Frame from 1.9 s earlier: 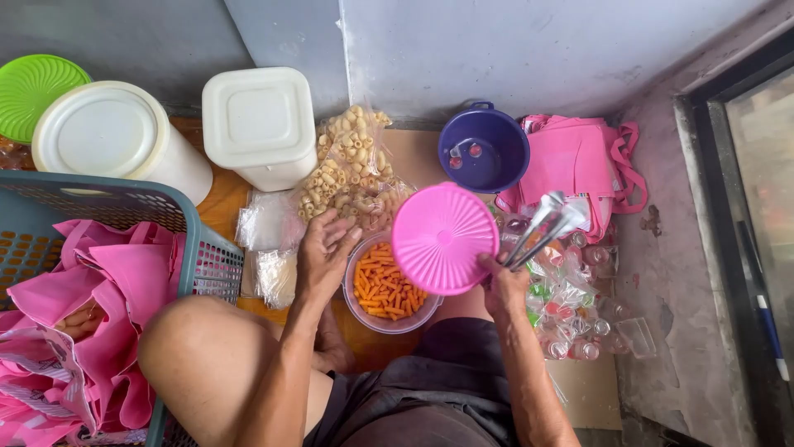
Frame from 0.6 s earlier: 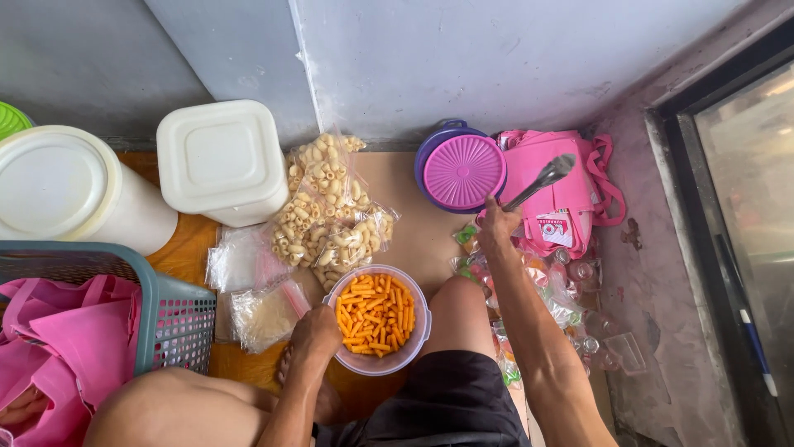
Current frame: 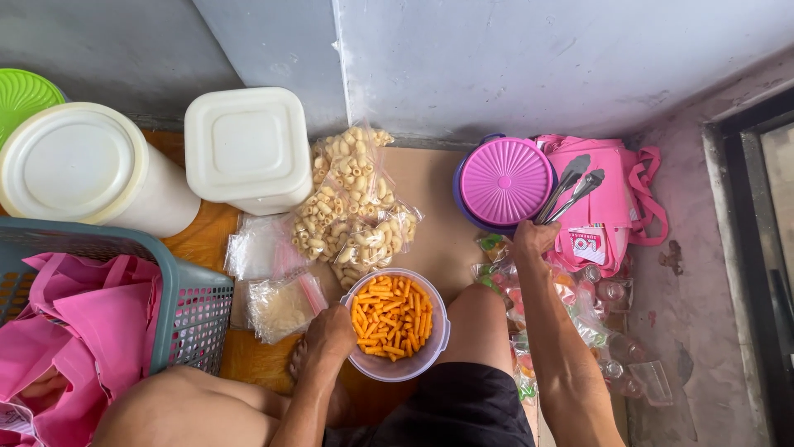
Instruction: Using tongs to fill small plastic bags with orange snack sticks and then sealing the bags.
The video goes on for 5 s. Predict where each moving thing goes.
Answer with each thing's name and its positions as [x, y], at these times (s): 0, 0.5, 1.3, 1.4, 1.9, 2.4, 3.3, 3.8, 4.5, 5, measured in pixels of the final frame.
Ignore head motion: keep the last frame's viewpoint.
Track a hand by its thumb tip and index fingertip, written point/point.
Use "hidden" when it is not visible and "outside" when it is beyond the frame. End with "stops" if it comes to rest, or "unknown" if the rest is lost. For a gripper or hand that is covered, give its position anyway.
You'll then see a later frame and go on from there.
metal tongs: [564, 195] [588, 233] outside outside [687, 411] [602, 303] [621, 307] [614, 310] [293, 292] [287, 292]
small clear plastic bag: hidden hidden hidden hidden hidden hidden hidden hidden [267, 300] [223, 290]
left hand: [345, 326]/[344, 326] [354, 335]/[344, 327] [213, 421]/[174, 359] [182, 389]/[165, 344] [287, 315]/[285, 302] [296, 299]/[292, 291] [299, 296]/[291, 294] [291, 288]/[289, 295] [277, 310]/[273, 306] [216, 287]/[204, 302]
right hand: [524, 222]/[542, 223] [549, 243]/[557, 258] outside outside [661, 443]/outside [573, 339]/[587, 324] [599, 342]/[598, 338] [592, 333]/[614, 326] [307, 307]/[311, 302] [310, 307]/[312, 302]

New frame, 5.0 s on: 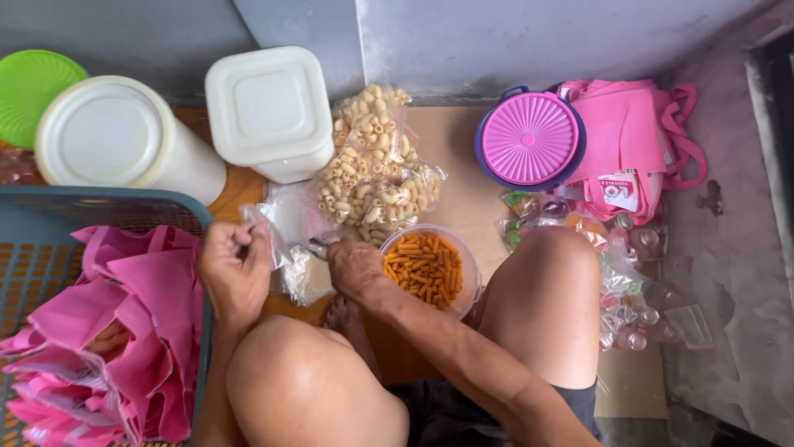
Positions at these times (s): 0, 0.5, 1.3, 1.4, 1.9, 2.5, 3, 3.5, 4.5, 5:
metal tongs: [321, 248] [414, 213] [428, 175] [421, 174] [437, 167] [392, 203] [413, 216] [394, 215] [426, 261] [433, 266]
small clear plastic bag: [266, 233] [256, 182] [366, 138] [358, 118] [406, 165] [376, 199] [317, 177] [350, 182] [331, 233] [330, 224]
left hand: [260, 230]/[250, 243] [302, 185]/[300, 162] [358, 154]/[366, 154] [364, 153]/[373, 152] [417, 191]/[421, 197] [337, 168]/[354, 158] [280, 163]/[297, 151] [329, 170]/[359, 154] [299, 217]/[333, 219] [313, 212]/[343, 216]
right hand: [344, 262]/[345, 258] [442, 260]/[452, 215] [439, 206]/[446, 183] [431, 206]/[443, 178] [447, 195]/[457, 180] [407, 237]/[412, 218] [426, 242]/[433, 211] [403, 249]/[412, 219] [454, 277]/[451, 269] [471, 295]/[465, 275]

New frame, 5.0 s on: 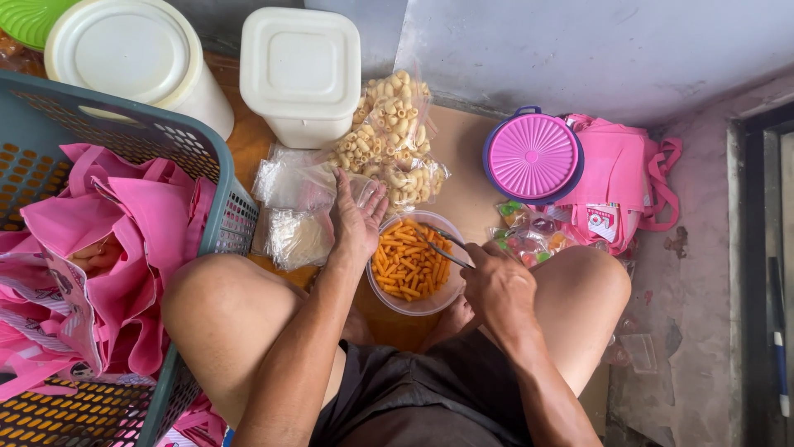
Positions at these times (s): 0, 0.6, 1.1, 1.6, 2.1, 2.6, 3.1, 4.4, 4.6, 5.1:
metal tongs: [440, 245] [443, 240] [423, 246] [430, 250] [420, 226] [408, 246] [424, 246] [419, 252] [404, 250] [435, 246]
left hand: [334, 166]/[355, 181] [343, 168]/[350, 177] [339, 171]/[351, 179] [336, 174]/[351, 186] [363, 169]/[370, 181] [340, 173]/[352, 180] stops
right hand: [473, 278]/[469, 259] [468, 268]/[465, 246] [450, 265]/[446, 259] [464, 279]/[460, 268] [438, 260]/[443, 225] [432, 259]/[426, 255] [443, 273]/[442, 251] [441, 267]/[437, 256] [429, 263]/[423, 257] [450, 276]/[457, 247]

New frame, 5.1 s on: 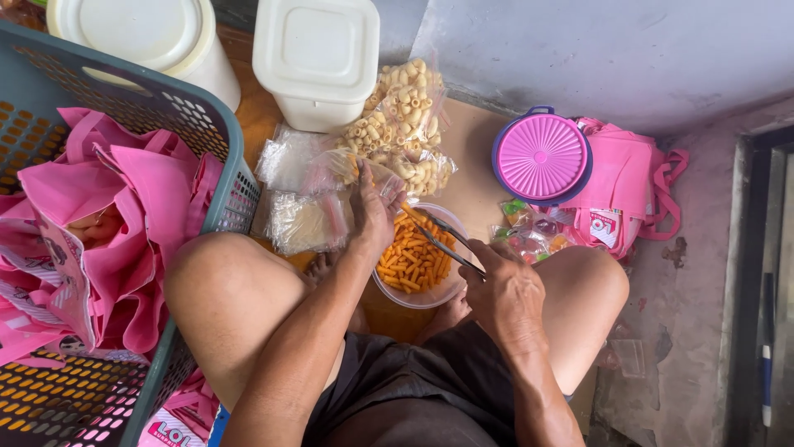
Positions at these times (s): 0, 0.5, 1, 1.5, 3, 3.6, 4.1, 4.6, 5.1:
metal tongs: [448, 242] [435, 226] [431, 250] [412, 251] [435, 226] [424, 232] [420, 240] [419, 240] [419, 247]
left hand: [357, 160]/[365, 169] [370, 165]/[385, 175] [350, 160]/[361, 167] [357, 159]/[364, 169] [371, 160]/[382, 174] [363, 160]/[372, 170] stops
right hand: [461, 274]/[469, 245] [446, 262]/[457, 231] [439, 272]/[447, 257] [423, 265]/[426, 257] [447, 263]/[458, 229] [436, 257]/[442, 247] [438, 261]/[437, 249] [446, 260]/[438, 250] [445, 267]/[439, 258]

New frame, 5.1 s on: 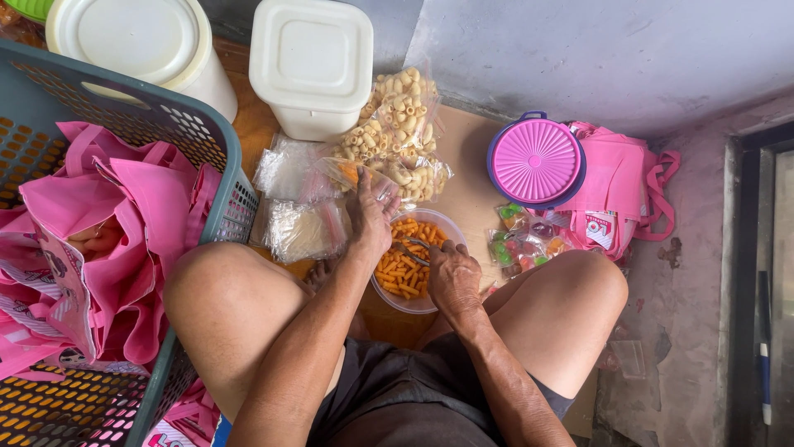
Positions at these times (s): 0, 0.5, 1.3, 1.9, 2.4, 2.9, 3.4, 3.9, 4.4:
metal tongs: [416, 250] [411, 249] [421, 238] [427, 238] [423, 239] [438, 246] [427, 231] [441, 238] [410, 246]
small clear plastic bag: [361, 179] [362, 180] [362, 179] [360, 180] [360, 181] [361, 182] [382, 190] [364, 181] [363, 182]
left hand: [358, 166]/[367, 177] [360, 166]/[368, 178] [360, 166]/[370, 176] [358, 165]/[368, 177] [358, 166]/[368, 178] [356, 168]/[367, 181] [391, 183]/[395, 193] [363, 170]/[368, 184] [362, 171]/[369, 184]
right hand: [442, 269]/[436, 261] [440, 263]/[432, 259] [452, 254]/[441, 249] [456, 259]/[446, 249] [451, 251]/[444, 244] [471, 270]/[463, 258] [435, 263]/[446, 229] [454, 274]/[462, 240] [432, 259]/[427, 253]

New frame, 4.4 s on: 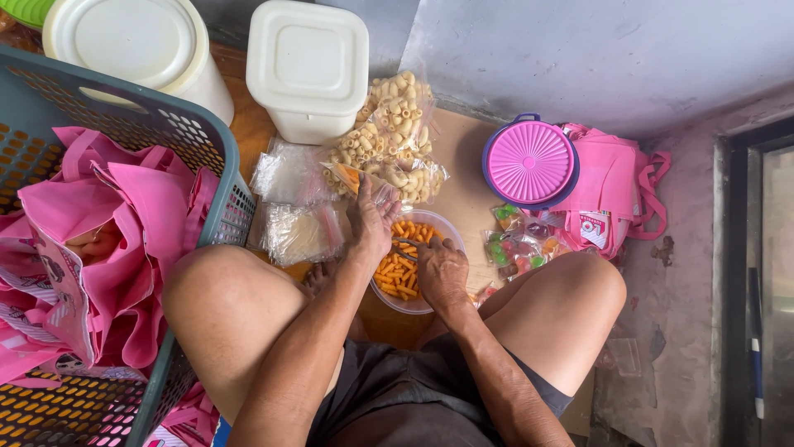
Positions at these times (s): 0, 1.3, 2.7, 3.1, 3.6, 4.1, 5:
metal tongs: [408, 248] [446, 241] [426, 245] [459, 267] [437, 271] [436, 274] [443, 246]
small clear plastic bag: [361, 185] [370, 189] [386, 207] [361, 198] [363, 203] [364, 196] [376, 201]
left hand: [360, 174]/[366, 187] [365, 176]/[375, 190] [379, 192]/[401, 209] [356, 185]/[367, 199] [360, 190]/[366, 205] [360, 184]/[370, 198] [366, 186]/[379, 198]
right hand: [430, 261]/[425, 255] [469, 276]/[473, 244] [444, 279]/[448, 243] [474, 302]/[488, 287] [450, 287]/[467, 284] [447, 299]/[455, 284] [459, 281]/[461, 268]

